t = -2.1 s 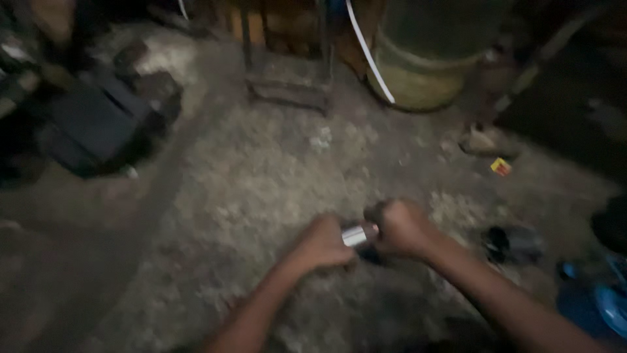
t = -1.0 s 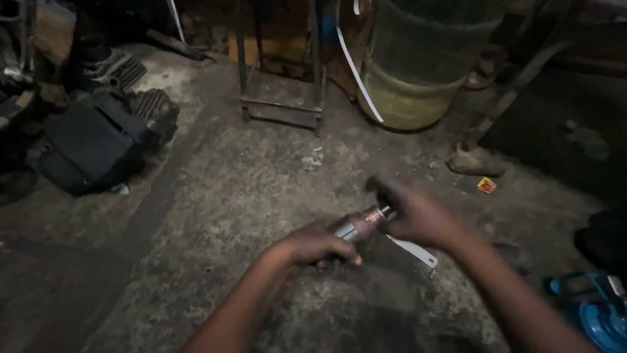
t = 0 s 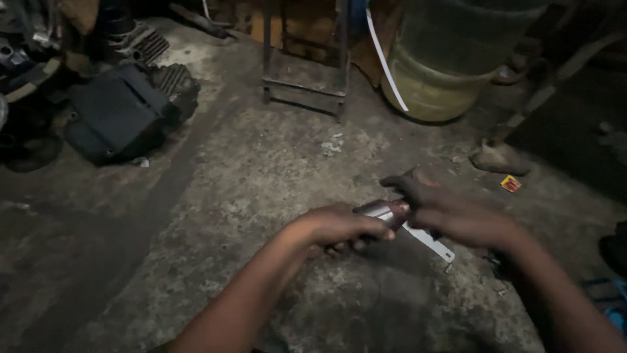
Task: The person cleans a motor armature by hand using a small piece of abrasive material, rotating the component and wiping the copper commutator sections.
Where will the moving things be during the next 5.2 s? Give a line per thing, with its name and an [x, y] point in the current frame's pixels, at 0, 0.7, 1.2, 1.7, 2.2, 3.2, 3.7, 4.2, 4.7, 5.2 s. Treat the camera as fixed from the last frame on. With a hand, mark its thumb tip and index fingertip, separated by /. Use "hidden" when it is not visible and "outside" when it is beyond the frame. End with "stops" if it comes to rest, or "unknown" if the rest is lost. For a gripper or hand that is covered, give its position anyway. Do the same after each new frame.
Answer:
metal motor armature with copper commutator: [376, 216] [366, 196] [357, 188] [365, 208] [364, 201] [374, 241] [368, 251] [375, 246] [356, 244] [358, 244]
dark sandpaper strip: [409, 201] [408, 195] [387, 174] [398, 204] [396, 206] [386, 236] [372, 265] [377, 260] [371, 246] [372, 247]
left hand: [388, 237]/[362, 243] [378, 212]/[361, 224] [370, 209]/[352, 215] [373, 230]/[349, 227] [373, 223]/[351, 227] [368, 274]/[354, 252] [355, 251]/[359, 235] [363, 228]/[369, 209] [357, 263]/[347, 249] [364, 252]/[345, 248]
right hand: [402, 226]/[381, 178] [406, 184]/[399, 174] [386, 196]/[387, 159] [415, 230]/[406, 186] [406, 228]/[392, 195] [380, 261]/[381, 245] [361, 264]/[360, 252] [375, 259]/[368, 254] [366, 255]/[372, 242] [371, 252]/[375, 240]

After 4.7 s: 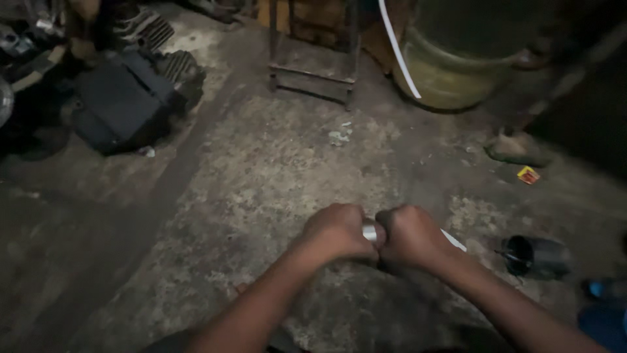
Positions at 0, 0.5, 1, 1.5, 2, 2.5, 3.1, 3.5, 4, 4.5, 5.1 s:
metal motor armature with copper commutator: [367, 233] [370, 233] [373, 232] [384, 206] [380, 229] [388, 225] [388, 228] [399, 228] [402, 211] [377, 192] [378, 189]
dark sandpaper strip: [382, 235] [383, 237] [384, 242] [398, 212] [398, 226] [400, 242] [406, 223] [508, 138] [473, 148] [408, 155] [451, 134]
left hand: [369, 254]/[358, 239] [376, 243]/[355, 237] [357, 236]/[360, 214] [368, 215]/[369, 189] [396, 252]/[379, 253] [366, 243]/[380, 225] [377, 246]/[372, 220] [398, 249]/[416, 248] [391, 235]/[427, 229] [373, 203]/[403, 206] [377, 208]/[406, 206]
right hand: [377, 244]/[384, 231] [383, 242]/[387, 230] [381, 248]/[387, 237] [398, 218]/[403, 202] [394, 234]/[401, 221] [397, 223]/[405, 215] [405, 227]/[411, 212] [478, 130]/[497, 125] [473, 187]/[452, 128] [437, 171]/[418, 140] [492, 121]/[481, 139]

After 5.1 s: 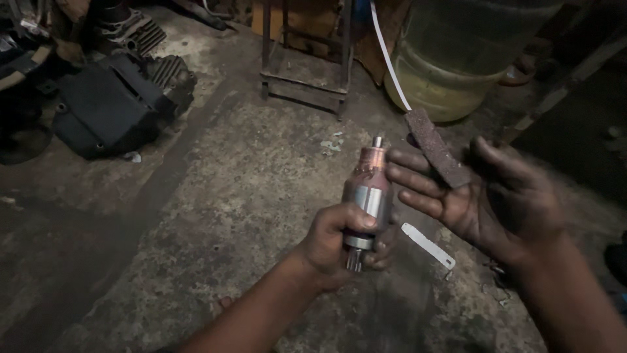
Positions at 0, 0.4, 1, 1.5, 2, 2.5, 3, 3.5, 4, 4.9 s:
metal motor armature with copper commutator: [367, 201] [368, 204] [376, 203] [382, 216] [355, 200] [336, 233] [340, 250] stops
dark sandpaper strip: [437, 149] [434, 151] [432, 186] [404, 203] [361, 193] [356, 237] [352, 268] [349, 252] [349, 239] [353, 239]
left hand: [366, 219]/[395, 218] [373, 224]/[396, 221] [373, 230]/[396, 219] [375, 246]/[400, 244] [327, 157]/[376, 183] [340, 259]/[320, 241] [345, 267]/[327, 253] [352, 249]/[339, 243] [337, 269]/[329, 258] [334, 274]/[321, 233]
right hand: [475, 138]/[464, 155] [463, 153]/[440, 161] [447, 192]/[431, 158] [442, 209]/[436, 196] [398, 212]/[385, 191] [363, 228]/[360, 219] [345, 308]/[347, 253] [350, 264]/[341, 233] [357, 272]/[358, 250] [360, 264]/[364, 254]

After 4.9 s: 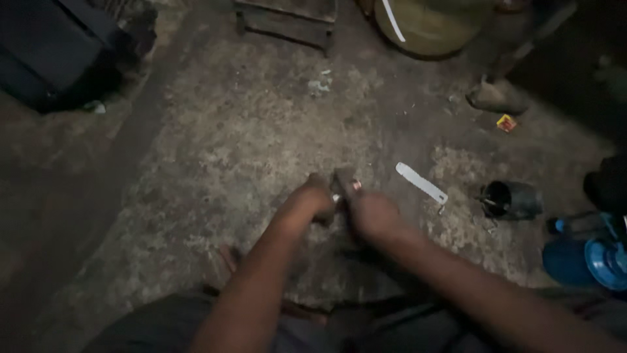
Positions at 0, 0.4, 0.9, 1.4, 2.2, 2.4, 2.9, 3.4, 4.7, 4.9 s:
metal motor armature with copper commutator: [334, 196] [333, 198] [333, 196] [331, 189] [325, 188] [323, 188] [325, 189] [325, 180] [331, 170] [331, 168]
dark sandpaper strip: [346, 188] [344, 206] [350, 193] [358, 160] [340, 177] [336, 189] [336, 197] [340, 182] [333, 161] [327, 162]
left hand: [329, 224]/[313, 186] [326, 225]/[314, 185] [315, 199]/[306, 172] [322, 209]/[303, 201] [315, 204]/[322, 188] [315, 205]/[325, 186] [314, 204]/[316, 187] [317, 190]/[316, 183] [307, 187]/[311, 154] [312, 183]/[309, 156]
right hand: [354, 212]/[357, 203] [355, 219]/[355, 204] [356, 214]/[345, 176] [368, 160]/[370, 153] [340, 176]/[341, 159] [326, 189]/[328, 171] [344, 190]/[336, 171] [343, 199]/[339, 177] [349, 202]/[326, 153] [354, 201]/[329, 160]

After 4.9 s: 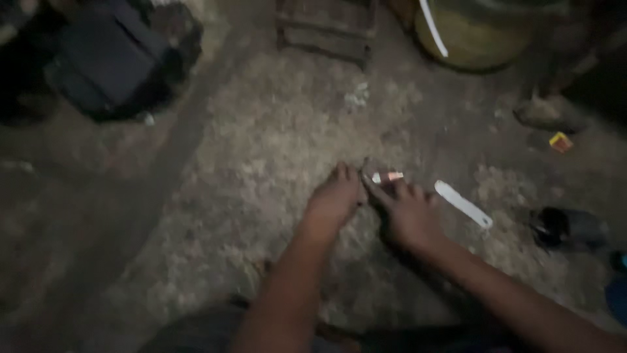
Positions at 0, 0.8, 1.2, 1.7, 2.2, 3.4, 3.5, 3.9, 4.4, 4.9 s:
metal motor armature with copper commutator: [372, 180] [369, 178] [367, 177] [368, 187] [349, 205] [370, 200] [368, 204] stops
dark sandpaper strip: [369, 175] [389, 169] [390, 168] [381, 177] [355, 214] [388, 193] [374, 204] [369, 213] [364, 209] [372, 215]
left hand: [351, 195]/[349, 167] [350, 198]/[349, 176] [348, 206]/[345, 180] [347, 210]/[344, 188] [323, 189]/[322, 179] [348, 217]/[337, 203] [349, 217]/[338, 205] [344, 225]/[334, 212] [343, 221]/[336, 210] [353, 228]/[335, 208]
right hand: [396, 216]/[371, 172] [395, 216]/[382, 171] [393, 214]/[386, 177] [387, 209]/[374, 175] [369, 215]/[353, 197] [384, 192]/[377, 178] [384, 201]/[370, 184] [378, 217]/[368, 188] [367, 223]/[362, 187] [374, 233]/[370, 194]

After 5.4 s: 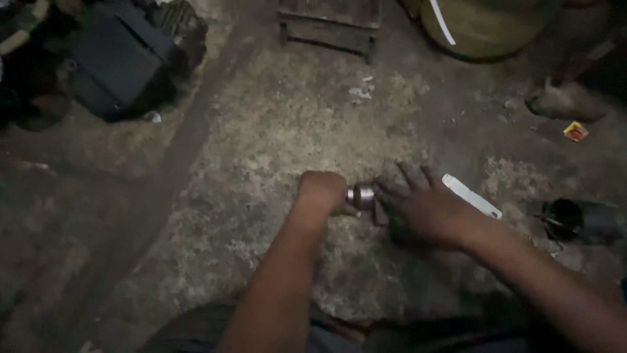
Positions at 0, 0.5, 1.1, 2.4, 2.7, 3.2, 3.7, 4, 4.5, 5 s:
metal motor armature with copper commutator: [364, 196] [370, 183] [371, 189] [375, 191] [375, 194] [380, 190] [381, 194] [380, 191] [384, 195] [390, 196]
dark sandpaper strip: [380, 211] [392, 185] [386, 172] [388, 194] [387, 203] [401, 185] [389, 194] [396, 191] [397, 191] [406, 195]
left hand: [354, 220]/[334, 200] [370, 205]/[339, 204] [374, 212]/[345, 203] [373, 215]/[350, 205] [373, 217]/[353, 200] [372, 214]/[351, 204] [363, 203]/[351, 198] [369, 209]/[354, 195] [376, 214]/[382, 173] [382, 216]/[375, 180]
right hand: [392, 236]/[374, 188] [394, 175]/[391, 165] [389, 178]/[399, 161] [393, 177]/[394, 178] [392, 174]/[393, 173] [399, 180]/[400, 182] [388, 180]/[390, 173] [392, 186]/[390, 163] [396, 212]/[392, 179] [422, 243]/[414, 219]

